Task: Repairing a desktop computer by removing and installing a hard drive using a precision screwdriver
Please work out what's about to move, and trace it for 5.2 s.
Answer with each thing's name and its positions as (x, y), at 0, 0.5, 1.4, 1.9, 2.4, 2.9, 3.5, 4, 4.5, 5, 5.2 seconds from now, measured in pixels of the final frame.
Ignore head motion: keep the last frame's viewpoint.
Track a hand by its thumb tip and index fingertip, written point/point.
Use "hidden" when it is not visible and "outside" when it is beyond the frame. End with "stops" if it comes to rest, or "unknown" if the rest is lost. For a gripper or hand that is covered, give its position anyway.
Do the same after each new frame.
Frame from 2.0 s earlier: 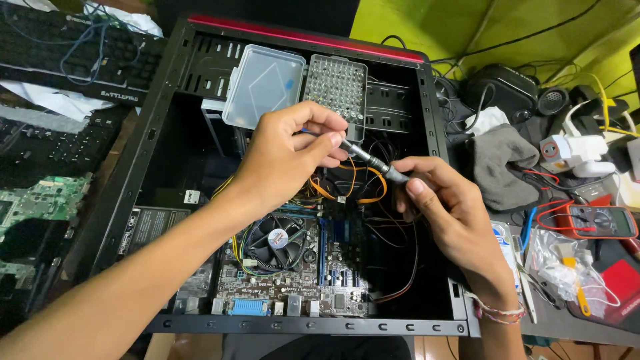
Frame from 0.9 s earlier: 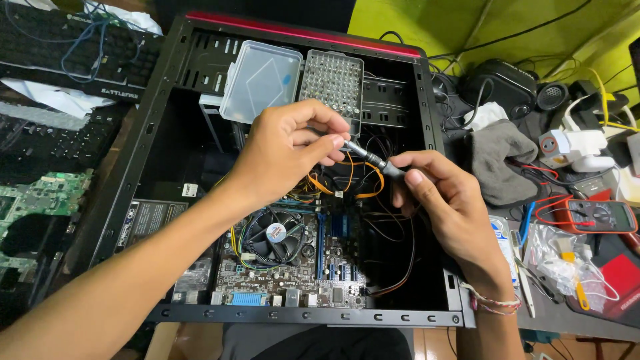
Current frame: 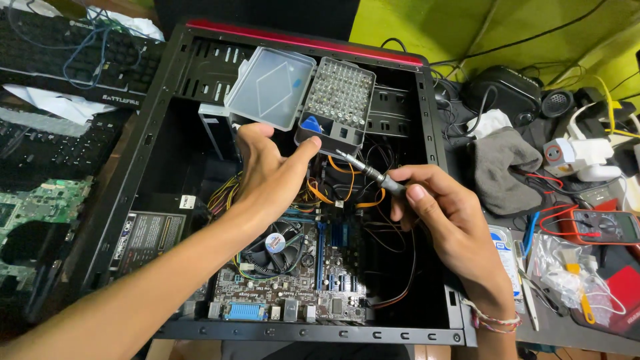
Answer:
grey precision screwdriver: (388, 183) (392, 179) (397, 117) (389, 117) (537, 155) (627, 191) (37, 163) outside outside outside outside
clear plastic screwdriver bit case: (336, 106) (344, 106) (350, 106) (341, 123) (430, 149) (514, 197) (20, 213) outside outside outside outside
left hand: (313, 142)/(268, 134) (286, 130)/(273, 132) (347, 142)/(342, 127) (334, 142)/(296, 125) (424, 197)/(384, 137) (530, 277)/(469, 179) outside outside outside outside outside
right hand: (412, 190)/(389, 176) (417, 188)/(394, 174) (397, 157)/(387, 117) (394, 170)/(377, 120) (524, 164)/(496, 137) (566, 220)/(580, 175) (39, 239)/(17, 177) outside outside outside outside

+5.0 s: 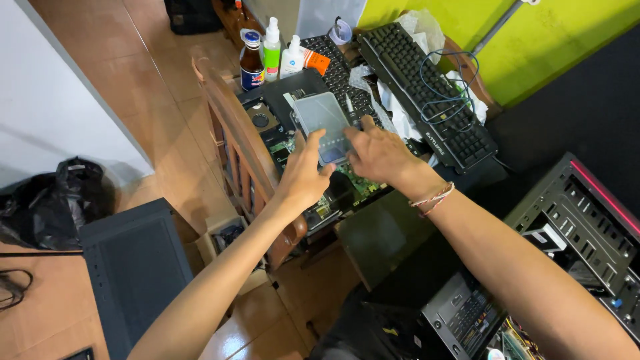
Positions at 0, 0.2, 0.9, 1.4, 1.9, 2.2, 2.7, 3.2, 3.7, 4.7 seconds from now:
grey precision screwdriver: (354, 118) (391, 140) (627, 278) outside outside outside outside outside outside (480, 196)
left hand: (331, 163)/(322, 130) (332, 160)/(327, 146) (564, 268)/(564, 264) (571, 321)/(561, 309) (560, 327)/(546, 321) outside outside outside outside (348, 146)/(345, 149)
right hand: (350, 156)/(348, 138) (362, 153)/(356, 151) (614, 290)/(615, 263) outside outside outside unknown

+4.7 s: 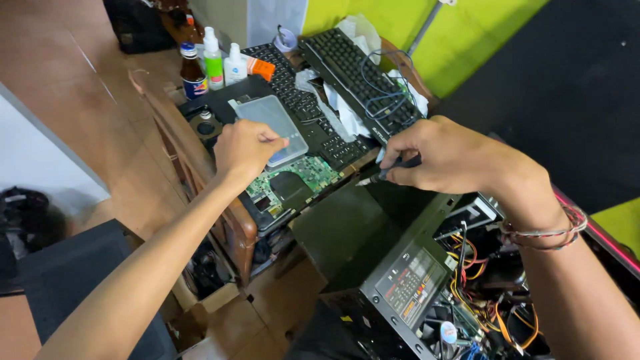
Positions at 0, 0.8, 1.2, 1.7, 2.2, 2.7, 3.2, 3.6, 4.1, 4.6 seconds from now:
grey precision screwdriver: (395, 169) (478, 195) outside outside (633, 248) (637, 249) (637, 248) outside (597, 194) (604, 188)
left hand: (284, 140)/(283, 143) (386, 189)/(381, 197) (547, 259)/(533, 256) (600, 265)/(610, 241) (609, 267)/(604, 264) (612, 271)/(608, 266) (604, 268)/(604, 268) (610, 265)/(614, 263) (592, 216)/(607, 197) (597, 211)/(609, 198)
right hand: (390, 178)/(386, 176) (471, 201)/(466, 195) outside (639, 234)/(631, 245) (625, 241)/(616, 247) (628, 243)/(622, 249) (623, 241)/(624, 250) outside/(638, 250) outside (631, 232)/(613, 218)

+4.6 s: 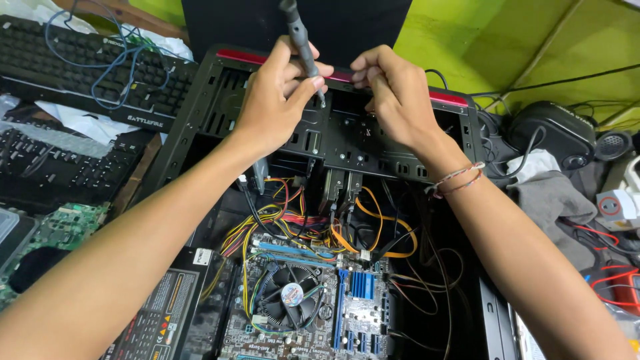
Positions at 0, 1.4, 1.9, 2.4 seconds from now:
grey precision screwdriver: (303, 48) (326, 46) (338, 59) (340, 47)
left hand: (320, 79)/(316, 57) (327, 16)/(322, 2) unknown
right hand: (376, 75)/(354, 70) (355, 70)/(347, 68) (327, 65)/(347, 84) (320, 63)/(344, 66)

